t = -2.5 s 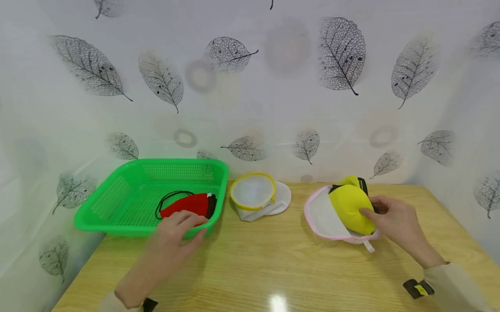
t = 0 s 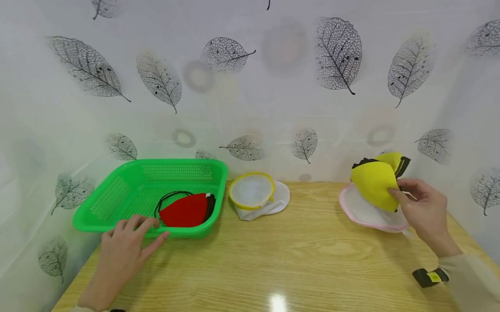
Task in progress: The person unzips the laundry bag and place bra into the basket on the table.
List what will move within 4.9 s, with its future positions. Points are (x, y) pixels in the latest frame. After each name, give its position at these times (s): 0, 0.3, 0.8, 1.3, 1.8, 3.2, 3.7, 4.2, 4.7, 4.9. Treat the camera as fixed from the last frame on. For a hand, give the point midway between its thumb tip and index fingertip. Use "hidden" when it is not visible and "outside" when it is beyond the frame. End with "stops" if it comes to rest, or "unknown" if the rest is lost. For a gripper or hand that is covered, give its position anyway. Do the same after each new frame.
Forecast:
yellow bra with black straps: (378, 181) (375, 177) (360, 168) (330, 160) (304, 158) (213, 176) (200, 180) (185, 192) (181, 202) (181, 202)
pink-rimmed mesh laundry bag: (370, 212) (379, 201) stops
right hand: (393, 189) (390, 188) (376, 183) (345, 175) (319, 172) (230, 187) (217, 187) (200, 197) (196, 204) (197, 206)

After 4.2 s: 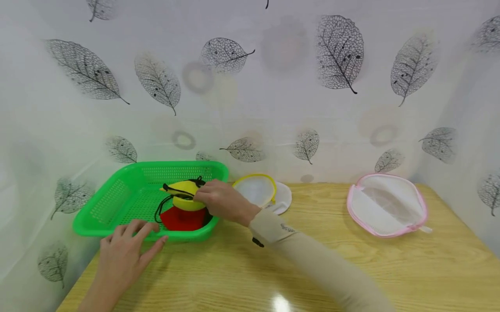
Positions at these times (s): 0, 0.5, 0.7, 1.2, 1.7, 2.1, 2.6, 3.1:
yellow bra with black straps: (185, 195) (181, 205) (182, 205) (177, 209) (184, 210) stops
pink-rimmed mesh laundry bag: (388, 205) (388, 205) (388, 205) (388, 205) (388, 205) (388, 205) (391, 203) (403, 199)
right hand: (200, 200) (197, 206) (197, 209) (196, 219) (224, 212) (292, 194) (352, 214) (376, 218)

